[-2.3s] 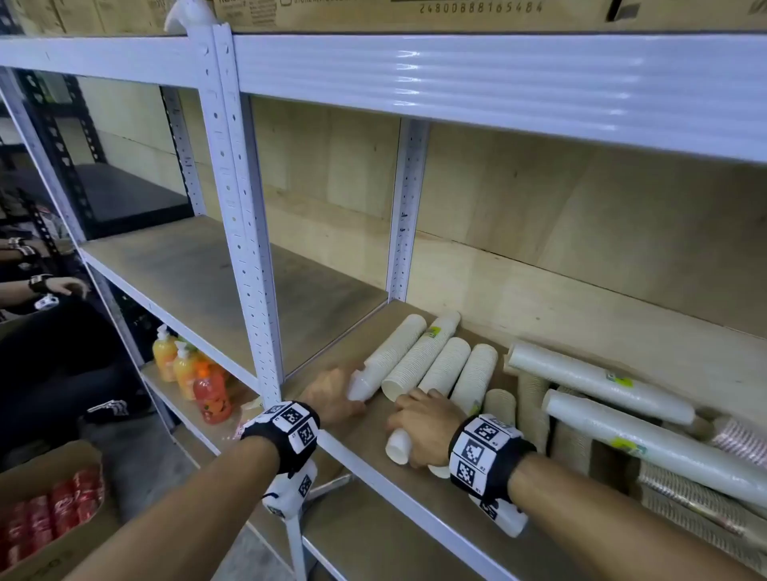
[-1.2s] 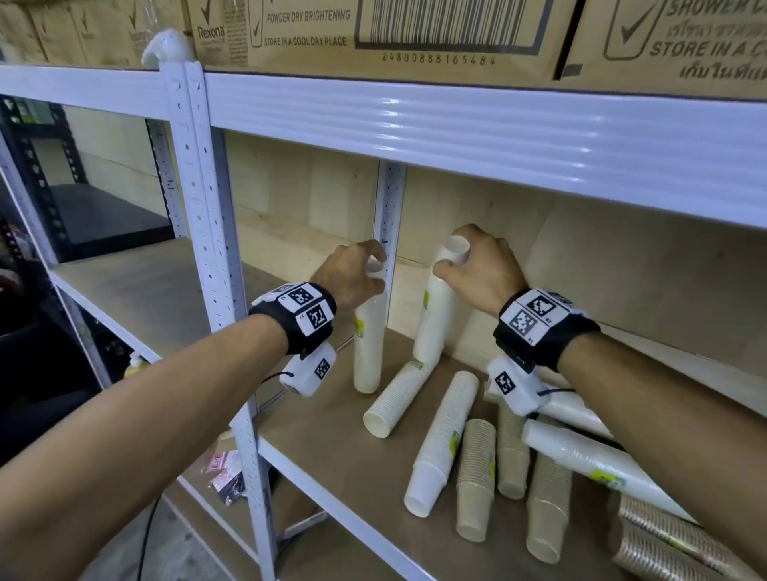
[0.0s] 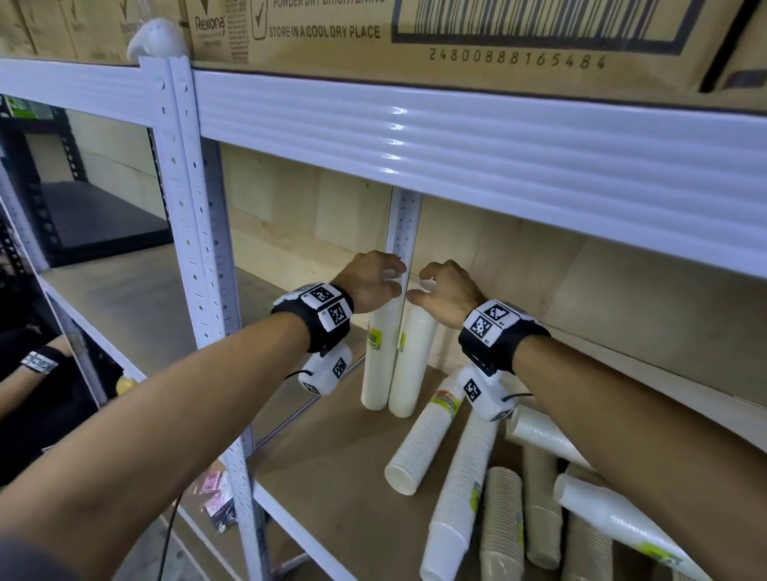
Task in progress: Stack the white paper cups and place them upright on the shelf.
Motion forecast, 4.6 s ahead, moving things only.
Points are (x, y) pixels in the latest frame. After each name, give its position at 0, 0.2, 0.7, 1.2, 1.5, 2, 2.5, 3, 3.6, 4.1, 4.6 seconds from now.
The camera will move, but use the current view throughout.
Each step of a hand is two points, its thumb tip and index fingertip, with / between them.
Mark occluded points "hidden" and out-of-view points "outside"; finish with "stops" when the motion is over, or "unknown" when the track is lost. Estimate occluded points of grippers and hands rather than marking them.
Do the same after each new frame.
white paper cup stack: (381, 345) (380, 344) (382, 342) (382, 341) (384, 343) (405, 411) stops
white paper cup stack: (412, 351) (412, 350) (414, 348) (413, 347) (418, 351) (456, 436) stops
white paper cup stack: (427, 434) (427, 434) (427, 434) (427, 434) (427, 434) (427, 434) (427, 434) (437, 434) (426, 433) (431, 427) (430, 386)
white paper cup stack: (463, 485) (463, 485) (463, 485) (463, 485) (463, 485) (463, 485) (463, 485) (461, 497) (450, 488) (451, 475) (475, 419)
left hand: (399, 288)/(404, 271) (404, 285)/(404, 272) (404, 282)/(404, 271) (403, 279)/(405, 271) (406, 277)/(406, 265) (450, 267)/(450, 247) (455, 399)/(447, 381) (435, 471)/(428, 414) (400, 474)/(404, 417) (399, 471)/(408, 409) (409, 460)/(404, 405)
right hand: (407, 291)/(419, 277) (410, 294)/(415, 270) (414, 291)/(415, 273) (414, 289)/(418, 279) (415, 295)/(423, 267) (459, 329)/(470, 288) (480, 484)/(470, 420) (462, 566)/(441, 492) (446, 565)/(423, 503) (433, 534)/(422, 488) (465, 401)/(478, 375)

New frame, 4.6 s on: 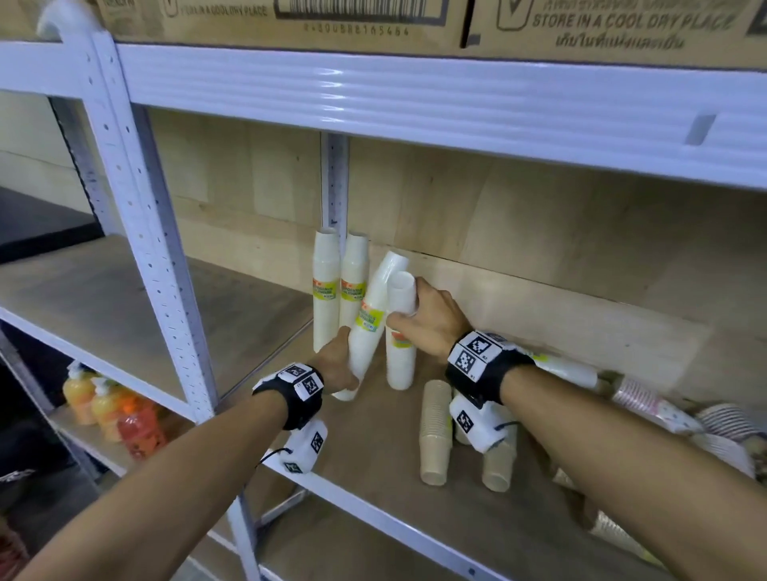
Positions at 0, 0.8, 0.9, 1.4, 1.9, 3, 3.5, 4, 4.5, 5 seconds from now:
white paper cup stack: (369, 321) (362, 332) (362, 333) (361, 331) (365, 330) (312, 307) (321, 298) stops
white paper cup stack: (401, 332) (393, 331) (395, 331) (393, 332) (396, 332) (341, 307) (355, 301) stops
white paper cup stack: (557, 367) (557, 367) (557, 367) (557, 367) (557, 367) (557, 367) (557, 367) (557, 367) (557, 367) (538, 352)
white paper cup stack: (520, 389) (520, 389) (520, 389) (520, 389) (520, 389) (520, 389) (520, 389) (520, 389) (545, 385) (544, 386)
left hand: (358, 384)/(350, 342) (378, 353)/(365, 308) (377, 329)/(364, 287) (378, 285)/(375, 257) (379, 277)/(383, 254) (324, 258)/(329, 240) (356, 211)/(360, 196) (473, 263)/(479, 245) (506, 353)/(517, 326) (489, 364)/(506, 338)
right hand: (390, 317)/(401, 299) (395, 283)/(404, 268) (395, 275)/(404, 256) (392, 270)/(395, 257) (394, 271)/(398, 260) (340, 255)/(345, 246) (378, 235)/(385, 221) (501, 310)/(507, 292) (544, 412)/(550, 371) (552, 425)/(545, 388)

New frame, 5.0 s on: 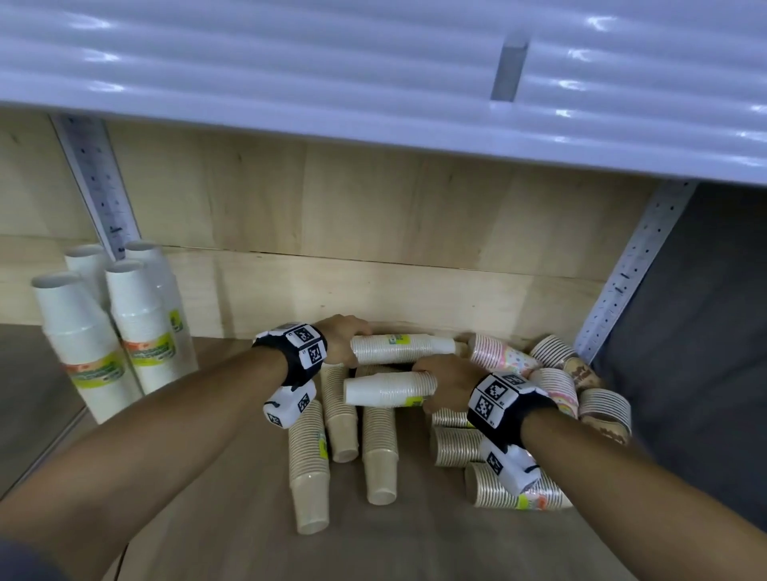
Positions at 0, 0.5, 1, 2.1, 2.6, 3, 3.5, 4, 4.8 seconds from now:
white paper cup stack: (395, 349) (368, 283) (235, 260) (94, 416) (54, 451) (37, 465) (29, 466) (19, 470) outside
white paper cup stack: (407, 388) (390, 332) (291, 345) (66, 462) outside outside outside outside outside
left hand: (356, 364)/(368, 329) (340, 332)/(349, 290) (250, 317)/(231, 265) (135, 456)/(119, 403) (75, 345)/(39, 305) (71, 330)/(85, 300) (68, 325)/(73, 295) (69, 321)/(62, 293) (60, 329)/(54, 301)
right hand: (425, 411)/(413, 373) (409, 356)/(411, 324) (303, 293)/(325, 269) (145, 417)/(158, 365) (111, 327)/(138, 297) (106, 320)/(120, 306) (104, 321)/(120, 296) (104, 322)/(119, 297) (104, 318)/(102, 297)

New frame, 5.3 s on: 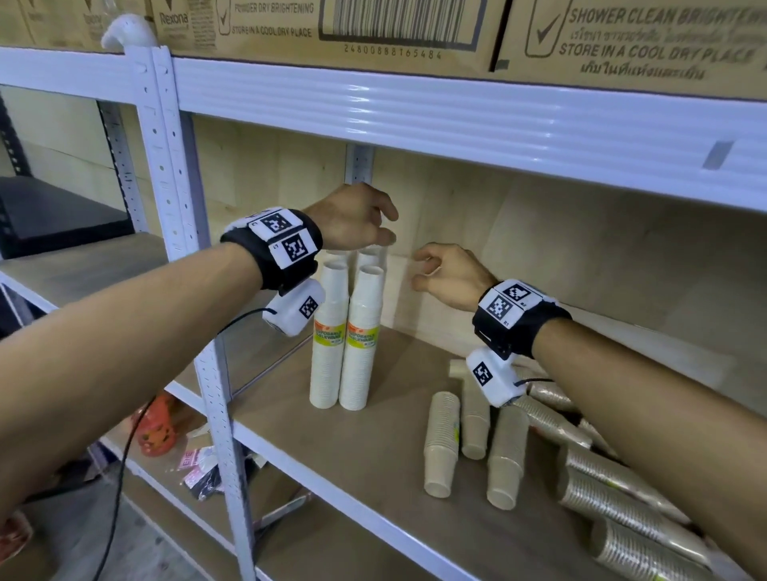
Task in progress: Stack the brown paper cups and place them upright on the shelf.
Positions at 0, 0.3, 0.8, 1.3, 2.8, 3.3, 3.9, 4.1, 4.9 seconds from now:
brown paper cup stack: (441, 443) (441, 443) (454, 450) (446, 445) (440, 351) (428, 346) stops
brown paper cup stack: (507, 455) (507, 455) (530, 472) (525, 471) (511, 343) (473, 326) (468, 326) stops
left hand: (400, 235)/(397, 222) (471, 295)/(474, 275) (474, 440)/(467, 404) (449, 459)/(451, 412) (434, 325)/(442, 315) (427, 316)/(428, 308) stops
right hand: (408, 278)/(413, 257) (468, 330)/(472, 306) (510, 464)/(500, 419) (503, 495)/(483, 448) (480, 324)/(487, 311) (446, 317)/(451, 306) (438, 316)/(441, 305) (442, 314)/(436, 310) (439, 314)/(438, 314)

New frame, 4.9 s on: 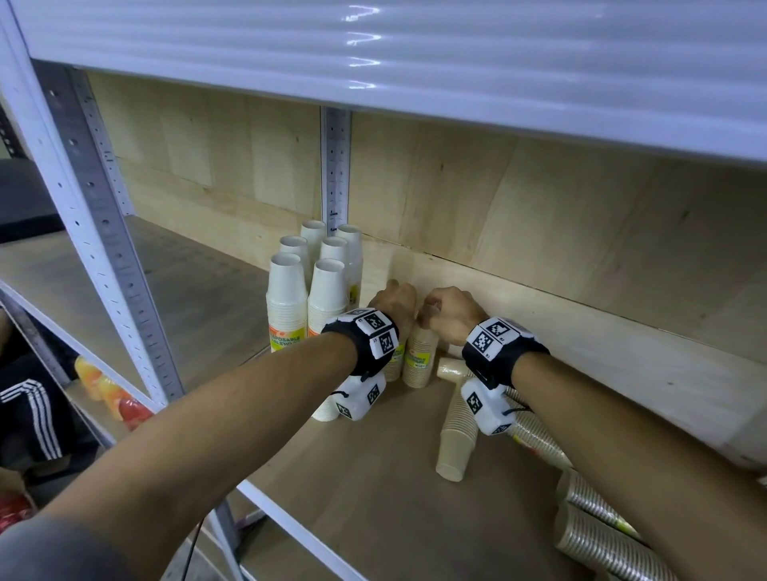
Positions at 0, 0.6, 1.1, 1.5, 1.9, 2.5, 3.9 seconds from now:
brown paper cup stack: (395, 353) (395, 343) (395, 333) stops
brown paper cup stack: (458, 432) (458, 432) (458, 432) (461, 434) (460, 430) (459, 405) (467, 400)
brown paper cup stack: (538, 438) (538, 438) (538, 438) (534, 436) (529, 431) (526, 424) (505, 411)
left hand: (403, 317)/(408, 303) (433, 299)/(443, 275) (493, 392)/(482, 358) (493, 451)/(464, 404) (473, 453)/(455, 412) (459, 398)/(453, 376) (489, 360)/(497, 338)
right hand: (422, 314)/(423, 313) (460, 328)/(470, 308) (521, 405)/(531, 378) (540, 449)/(544, 418) (540, 457)/(535, 419) (531, 426)/(534, 391) (511, 379)/(507, 355)

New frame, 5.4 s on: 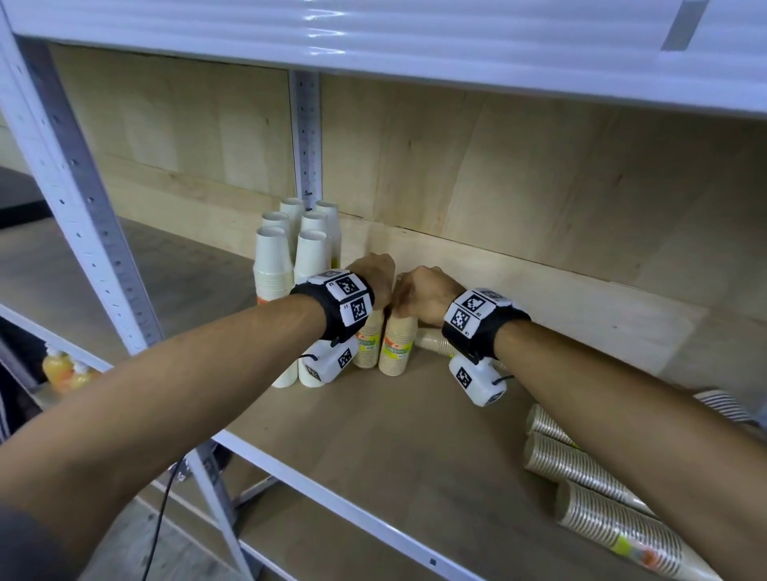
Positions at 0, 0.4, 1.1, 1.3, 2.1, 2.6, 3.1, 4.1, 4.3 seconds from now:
brown paper cup stack: (370, 335) (367, 336) (373, 305) stops
brown paper cup stack: (398, 338) (395, 336) hidden hidden (410, 299) stops
brown paper cup stack: (436, 343) (436, 343) (436, 343) (436, 343) (486, 306) (501, 304) (531, 303) (521, 351) (517, 351)
brown paper cup stack: (531, 349) (531, 349) (531, 349) (531, 349) (545, 350) (553, 343) (561, 337) (515, 362) (514, 360)
left hand: (383, 291)/(379, 286) (381, 289)/(381, 283) (468, 311)/(474, 281) (466, 327)/(471, 298) (451, 343)/(455, 337) (461, 342)/(464, 331) (477, 327)/(484, 306) (485, 325)/(496, 302) (486, 322)/(491, 306)
right hand: (392, 317)/(396, 311) (392, 306)/(398, 299) (501, 328)/(506, 306) (522, 343)/(528, 328) (550, 378)/(550, 355) (557, 370)/(561, 349) (559, 351)/(563, 334) (497, 341)/(500, 313) (500, 337)/(502, 316)

